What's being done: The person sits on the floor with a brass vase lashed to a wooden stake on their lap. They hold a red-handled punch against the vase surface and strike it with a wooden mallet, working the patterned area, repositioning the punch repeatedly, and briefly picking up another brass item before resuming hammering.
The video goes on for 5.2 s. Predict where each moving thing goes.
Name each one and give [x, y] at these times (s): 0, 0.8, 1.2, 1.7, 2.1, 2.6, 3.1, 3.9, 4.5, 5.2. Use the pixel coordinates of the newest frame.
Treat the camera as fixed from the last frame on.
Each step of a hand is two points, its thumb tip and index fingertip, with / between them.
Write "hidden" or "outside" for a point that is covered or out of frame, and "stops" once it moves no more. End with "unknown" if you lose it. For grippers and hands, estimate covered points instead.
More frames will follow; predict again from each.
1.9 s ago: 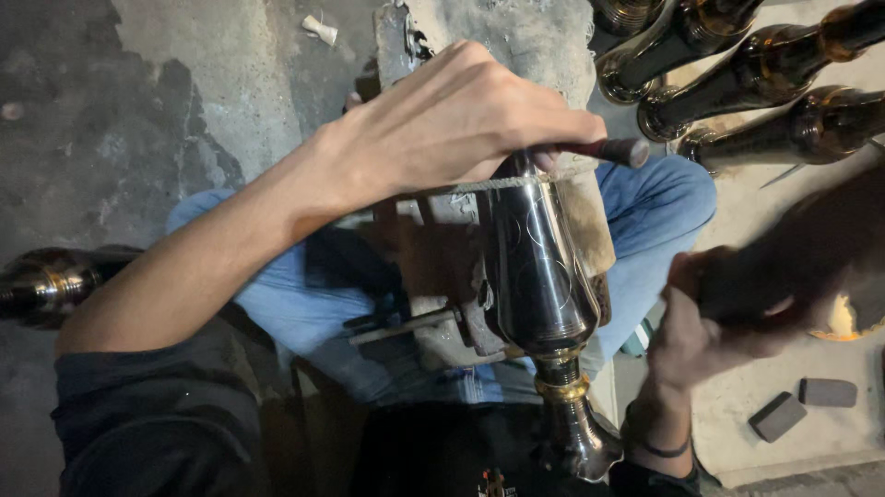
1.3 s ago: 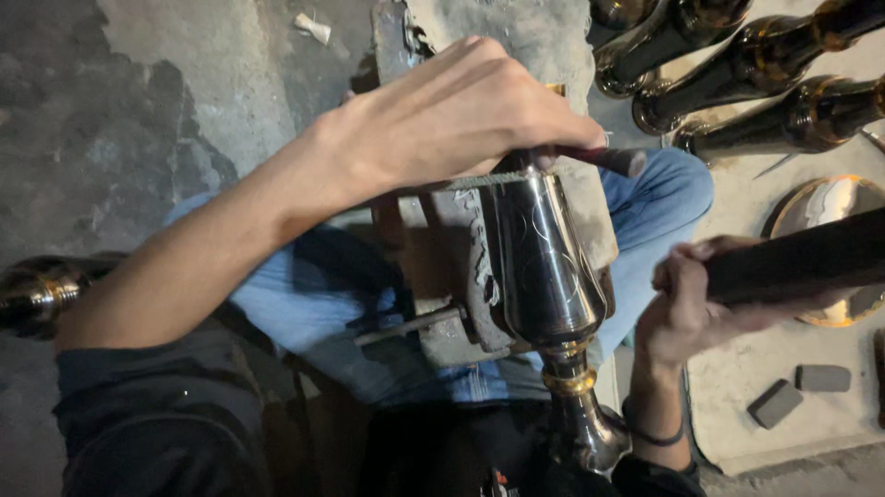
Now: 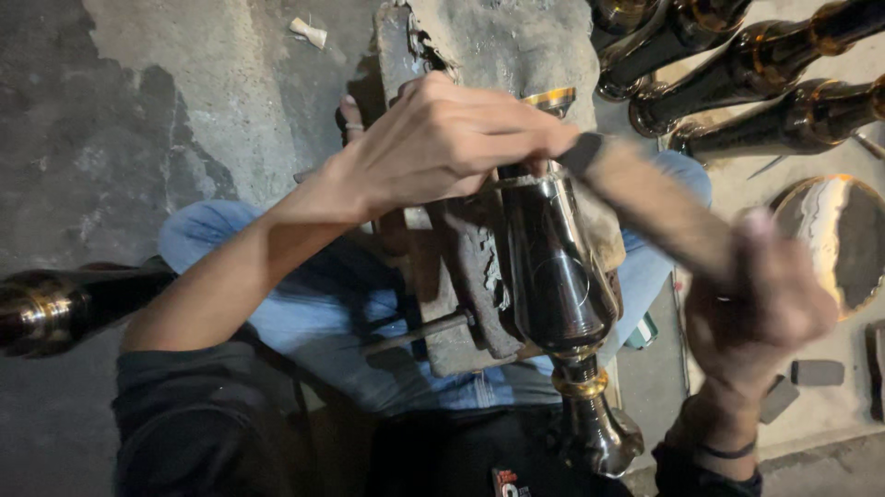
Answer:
red-handled metal punch: [556, 149] [455, 105] [506, 89] [597, 132] [620, 165] [621, 182] [616, 181] [574, 170] [555, 171] [538, 135]
wooden block mallet: [666, 214] [699, 223] [695, 214] [760, 221] [752, 218] [777, 244] [771, 244] [715, 203] [681, 198] [757, 176]
left hand: [525, 131]/[573, 149] [447, 120]/[464, 80] [483, 121]/[504, 79] [540, 124]/[604, 118] [578, 148]/[628, 142] [583, 146]/[630, 158] [579, 144]/[614, 150] [525, 133]/[587, 151] [522, 141]/[572, 155] [530, 143]/[564, 120]
right hand: [719, 250]/[766, 217] [650, 296]/[695, 253] [643, 288]/[689, 248] [661, 249]/[729, 229] [672, 234]/[728, 203] [721, 230]/[818, 221] [690, 220]/[750, 205] [757, 228]/[768, 187] [736, 193]/[756, 157] [687, 189]/[735, 145]

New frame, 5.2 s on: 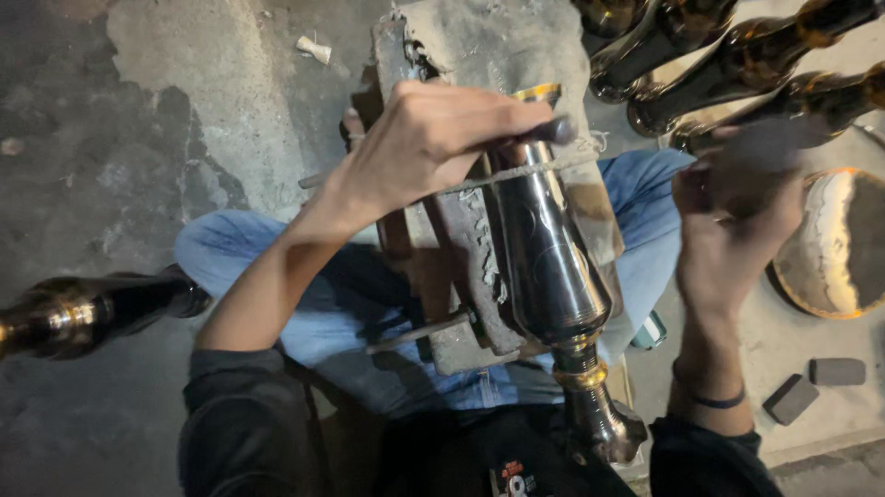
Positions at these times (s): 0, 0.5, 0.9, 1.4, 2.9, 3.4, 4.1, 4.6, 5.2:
red-handled metal punch: [532, 135] [529, 150] [507, 153] [442, 159] [608, 91] [601, 77] [613, 59] [606, 89] [615, 84]
wooden block mallet: [754, 168] [786, 175] [672, 147] [658, 148] [653, 107] [700, 92] [668, 119] [682, 101] [740, 74]
left hand: [526, 144]/[556, 120] [518, 150]/[550, 132] [489, 145]/[513, 135] [453, 142]/[479, 129] [559, 90]/[594, 75] [546, 98]/[572, 78] [578, 84]/[622, 29] [552, 96]/[611, 65] [537, 91]/[617, 63]
right hand: [685, 184]/[730, 139] [730, 169]/[730, 149] [723, 137]/[710, 71] [709, 165]/[694, 98] [639, 151]/[703, 91] [648, 140]/[702, 69] [615, 174]/[652, 129] [643, 140]/[696, 108] [666, 126]/[766, 54]

